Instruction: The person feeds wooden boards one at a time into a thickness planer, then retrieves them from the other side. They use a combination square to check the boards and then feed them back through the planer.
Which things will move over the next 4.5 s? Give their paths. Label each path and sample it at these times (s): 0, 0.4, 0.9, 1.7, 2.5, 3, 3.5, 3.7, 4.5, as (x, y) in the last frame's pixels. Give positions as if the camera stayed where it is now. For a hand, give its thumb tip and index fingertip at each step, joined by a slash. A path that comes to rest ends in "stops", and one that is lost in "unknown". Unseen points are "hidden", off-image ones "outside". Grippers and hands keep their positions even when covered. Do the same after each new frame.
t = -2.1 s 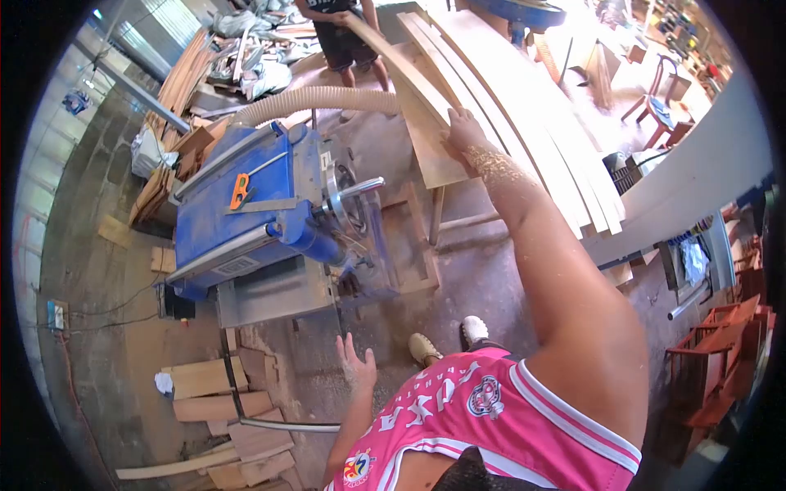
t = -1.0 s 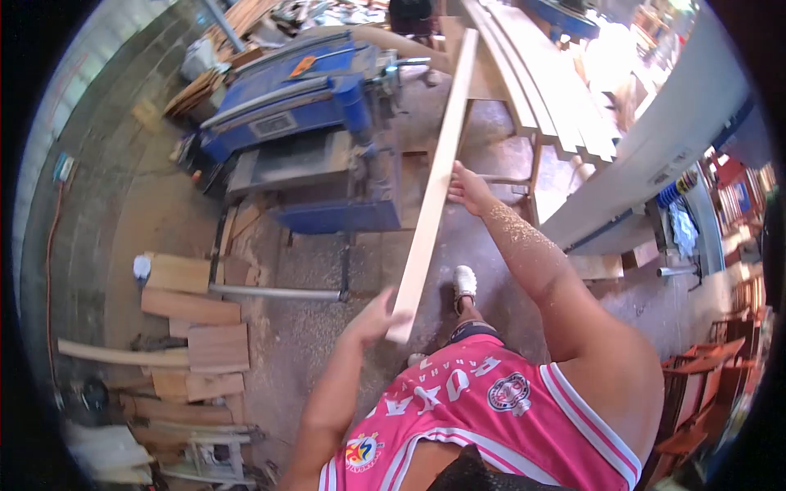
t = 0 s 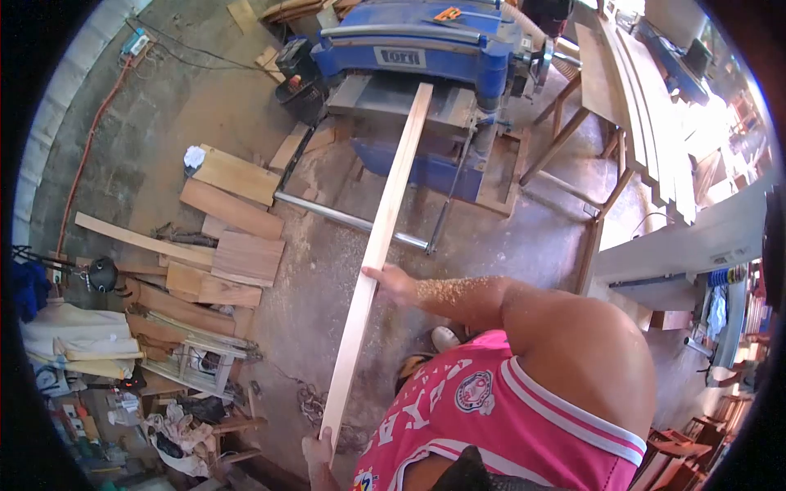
long pale wooden board: (376, 254) (360, 245) (365, 230) (357, 255) (363, 221) (374, 202) (381, 156) (382, 151) (382, 147)
orange-handled combination square: (448, 16) (448, 16) (448, 16) (448, 16) (448, 16) (448, 16) outside outside (598, 53)
left hand: (328, 431)/(324, 434) (309, 395)/(312, 400) (319, 371)/(317, 379) (294, 410)/(295, 417) (312, 350)/(314, 358) (319, 344)/(320, 348) (393, 211)/(384, 220) (402, 201)/(391, 210) (385, 206)/(372, 215)
right hand: (364, 270)/(361, 275) (351, 249)/(349, 259) (354, 231)/(352, 240) (355, 254)/(335, 266) (357, 239)/(350, 254) (468, 35)/(471, 38) (509, 12)/(516, 16) (574, 27)/(582, 35) (572, 121)/(580, 116)

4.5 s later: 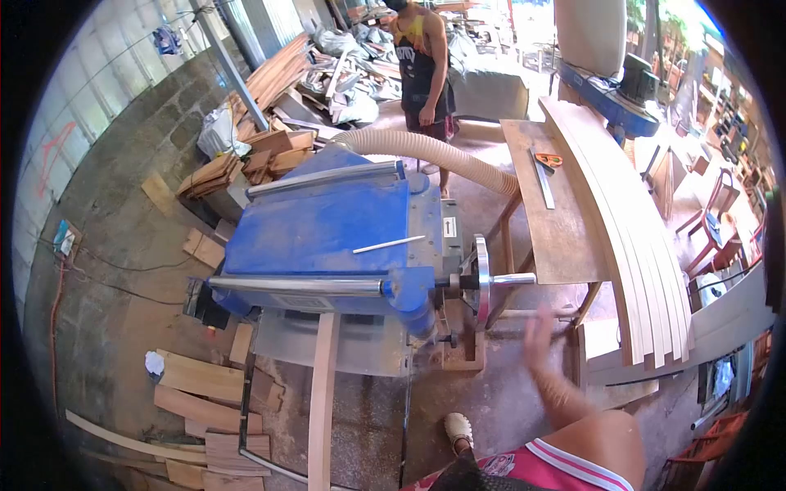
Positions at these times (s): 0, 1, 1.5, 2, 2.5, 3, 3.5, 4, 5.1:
long pale wooden board: (321, 405) (315, 453) (317, 436) (311, 432) (307, 431) (307, 420) (307, 413) (309, 404) (326, 366)
left hand: (343, 474)/(335, 477) outside outside outside outside outside/(304, 487) (327, 488)/(304, 475) (325, 476)/(304, 461) (327, 446)/(309, 439)
right hand: (528, 321)/(537, 308) outside/(365, 490) outside/(366, 487) outside/(367, 487) outside/(364, 489) outside/(366, 487) outside/(366, 489) outside/(366, 488) (389, 455)/(385, 435)

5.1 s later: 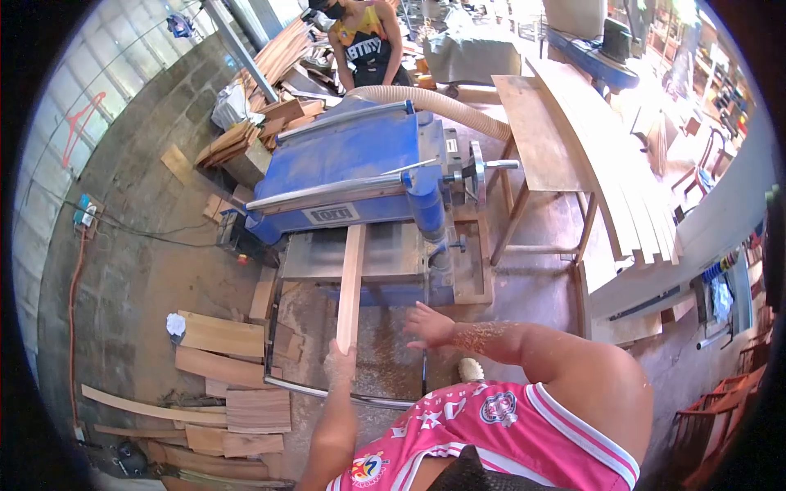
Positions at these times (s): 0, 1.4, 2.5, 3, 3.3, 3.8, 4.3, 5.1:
long pale wooden board: (352, 264) (343, 244) (326, 251) stops
left hand: (353, 345)/(336, 343) (353, 303)/(336, 298) (348, 269)/(337, 265) (330, 345)/(328, 331) (309, 379)/(305, 381) stops
right hand: (411, 346)/(407, 327) (413, 341)/(413, 324) (399, 355)/(402, 339) (393, 361)/(404, 350) (396, 359)/(408, 352) stops

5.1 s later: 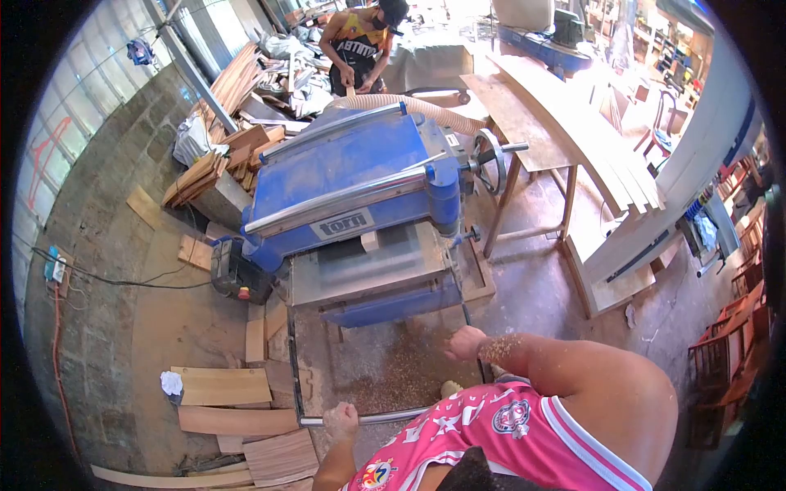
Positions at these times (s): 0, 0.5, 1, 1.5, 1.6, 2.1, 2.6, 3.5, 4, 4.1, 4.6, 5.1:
left hand: (352, 407)/(349, 411) (352, 408)/(349, 412) (350, 408)/(348, 411) (351, 407)/(348, 410) (351, 407)/(348, 410) (351, 408)/(348, 410) (402, 386)/(396, 391) (482, 342)/(455, 349) (486, 340)/(457, 347) (486, 342)/(458, 348) (491, 368)/(471, 369) (469, 376)/(454, 369)
right hand: (449, 355)/(453, 347) (447, 357)/(452, 349) (446, 355)/(448, 348) (446, 354)/(450, 347) (446, 354)/(451, 348) (447, 353)/(453, 348) (459, 342)/(453, 337) (582, 254)/(576, 256) (569, 190)/(561, 194) (560, 159)/(549, 159) (452, 149)/(434, 134) (512, 116)/(509, 111)

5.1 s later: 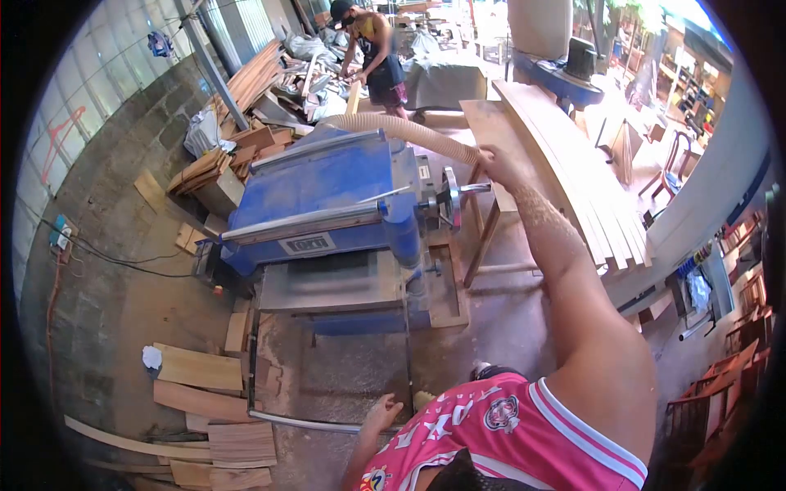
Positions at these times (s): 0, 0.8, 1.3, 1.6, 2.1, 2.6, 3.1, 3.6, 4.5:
long pale wooden board: (559, 166) (559, 166) (559, 166) (559, 166) (559, 166) (559, 166) (551, 193) (585, 335) (440, 486)
left hand: (400, 406)/(391, 396) (411, 353)/(409, 358) (416, 334)/(418, 337) (419, 336)/(422, 338) (417, 333)/(420, 337) (496, 301)/(489, 301) (586, 263)/(579, 273) (567, 357)/(567, 371) outside
right hand: (477, 155)/(479, 148) (489, 292)/(486, 291) (481, 296)/(481, 291) (476, 302)/(479, 296) (492, 284)/(494, 280) (600, 278)/(613, 261) (605, 310)/(605, 304) (580, 456)/(577, 445) outside

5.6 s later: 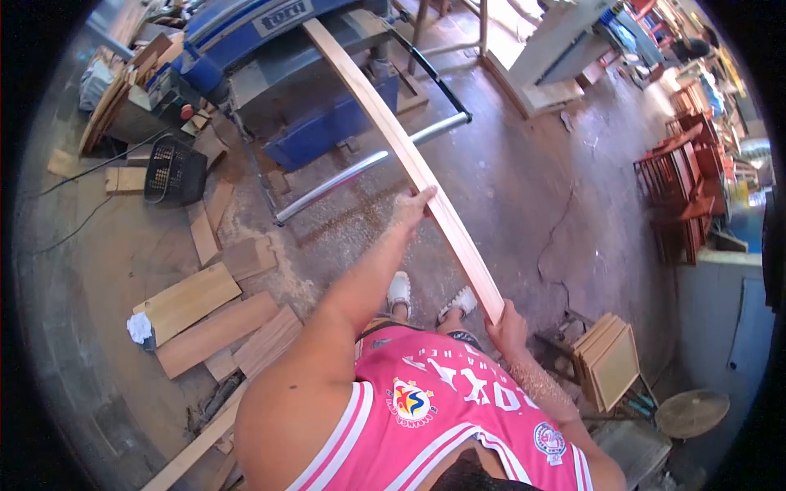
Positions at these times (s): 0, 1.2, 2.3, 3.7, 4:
long pale wooden board: (415, 166) (452, 169) (414, 17) (550, 129) (550, 129)
long pale wooden board: hidden hidden outside (614, 180) (600, 156)
left hand: (434, 188)/(432, 194) (454, 201)/(419, 182) (432, 161)/(404, 133) (650, 115)/(641, 111) (648, 81)/(650, 87)
right hand: (488, 317)/(502, 302) (580, 275)/(581, 252) outside (677, 320)/(661, 308) (649, 315)/(664, 304)

